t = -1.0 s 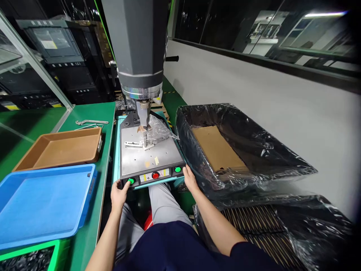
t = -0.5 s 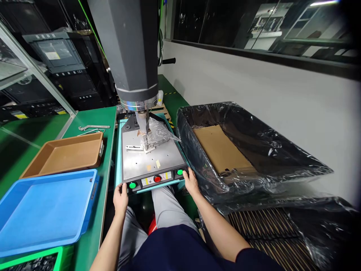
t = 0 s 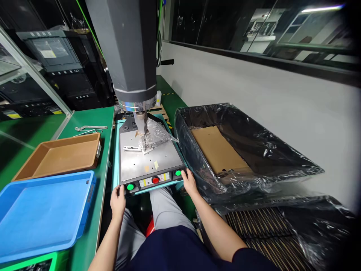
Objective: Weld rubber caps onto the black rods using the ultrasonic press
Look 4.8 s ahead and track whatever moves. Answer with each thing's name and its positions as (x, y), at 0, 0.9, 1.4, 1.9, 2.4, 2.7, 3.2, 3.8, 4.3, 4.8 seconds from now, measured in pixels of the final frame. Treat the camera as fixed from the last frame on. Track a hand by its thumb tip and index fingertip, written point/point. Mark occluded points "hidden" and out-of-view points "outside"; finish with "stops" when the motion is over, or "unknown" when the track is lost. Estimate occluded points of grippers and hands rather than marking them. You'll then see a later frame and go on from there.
crinkled clear plastic film: (158, 135) (156, 137) (178, 152) (151, 199) (144, 198) (127, 209) (120, 235) (129, 255) (132, 258) (123, 266)
black rod with cap: hidden hidden hidden (144, 137) (144, 137) (144, 137) (145, 135) (146, 158) (133, 216) (114, 237)
left hand: (122, 186)/(121, 186) (123, 187)/(122, 186) (143, 180)/(142, 171) (151, 196)/(149, 187) (148, 212)/(140, 195) (123, 201)/(137, 197) (111, 210)/(116, 210) (127, 228)/(128, 219) (128, 236)/(128, 232) (115, 245)/(118, 238)
right hand: (183, 171)/(183, 167) (166, 135)/(167, 130) (210, 166)/(199, 155) (161, 207)/(157, 197) (142, 189)/(139, 189) (128, 218)/(124, 204) (147, 135)/(146, 130) (148, 153)/(148, 148) (136, 217)/(131, 198) (106, 253)/(110, 236)

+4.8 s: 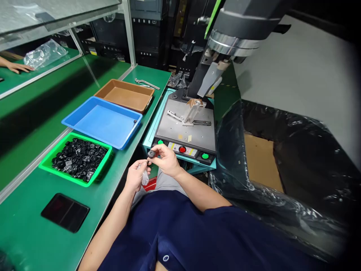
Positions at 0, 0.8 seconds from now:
crinkled clear plastic film: (145, 178) (125, 192)
black rod with cap: (151, 156) (129, 127)
left hand: (147, 162)/(148, 162) (122, 175)/(125, 173)
right hand: (148, 158)/(151, 152) (126, 121)/(127, 118)

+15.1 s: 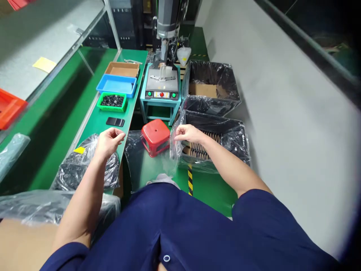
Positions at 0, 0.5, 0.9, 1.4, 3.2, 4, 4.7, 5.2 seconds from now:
smooth clear plastic sheet: (149, 153) (148, 121) (138, 102) (127, 80) (159, 95) (167, 87) (162, 94) (161, 93)
left hand: (126, 133)/(123, 135) (120, 108)/(119, 110) (110, 86)/(108, 86) (99, 70)/(97, 68) (149, 79)/(148, 79) (155, 76)/(153, 74) (160, 85)/(158, 83) (156, 84)/(155, 83)
right hand: (174, 139)/(178, 136) (169, 96)/(171, 101) (159, 79)/(162, 83) (151, 62)/(155, 67) (170, 81)/(171, 81) (177, 73)/(178, 73) unknown

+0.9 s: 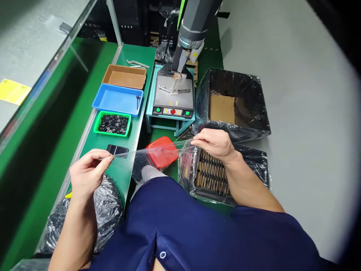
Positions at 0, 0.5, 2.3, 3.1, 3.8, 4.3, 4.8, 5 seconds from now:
smooth clear plastic sheet: (152, 160) (137, 141) (170, 115) (181, 106) (174, 113) (172, 114) (167, 119) (167, 119)
black rod: hidden hidden hidden hidden hidden hidden (199, 98) (185, 106)
left hand: (112, 159)/(109, 158) (93, 144)/(90, 143) (158, 93)/(156, 93) (166, 91)/(163, 88) (170, 100)/(168, 97) (167, 100)/(165, 98) (129, 108)/(129, 107) (124, 120)/(122, 118)
right hand: (191, 143)/(192, 144) (184, 125)/(187, 127) (183, 96)/(185, 96) (193, 88)/(194, 87) unknown

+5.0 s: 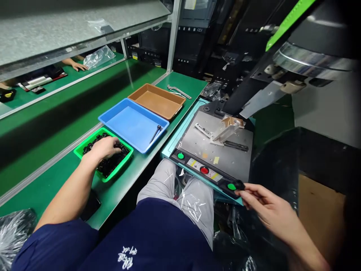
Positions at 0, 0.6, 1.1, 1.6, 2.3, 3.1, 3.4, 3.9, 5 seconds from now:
smooth clear plastic sheet: (189, 190) (189, 190) (189, 190) (189, 190) (189, 190) (189, 190) (189, 190) (198, 164) (200, 165)
black rod: (241, 187) (191, 170) (188, 161) (189, 169) (191, 177) (205, 174) (234, 139) (232, 126) (229, 127)
black rubber cap: hidden (127, 146) (184, 154) (188, 156) (191, 159) (201, 157) (243, 128) (239, 119) (236, 119)
left hand: (121, 149)/(120, 143) (133, 147)/(131, 143) (190, 151)/(187, 148) (195, 154)/(193, 153) (197, 159)/(195, 158) (209, 159)/(210, 154) (206, 150)/(204, 143) (197, 152)/(195, 151) (188, 132)/(184, 132)
right hand: (240, 190)/(240, 187) (186, 170)/(185, 169) (191, 158)/(189, 159) (195, 160)/(193, 160) (199, 165)/(197, 166) (213, 155)/(205, 153) (247, 127)/(249, 127) (238, 117)/(239, 115) (238, 153)/(237, 154)

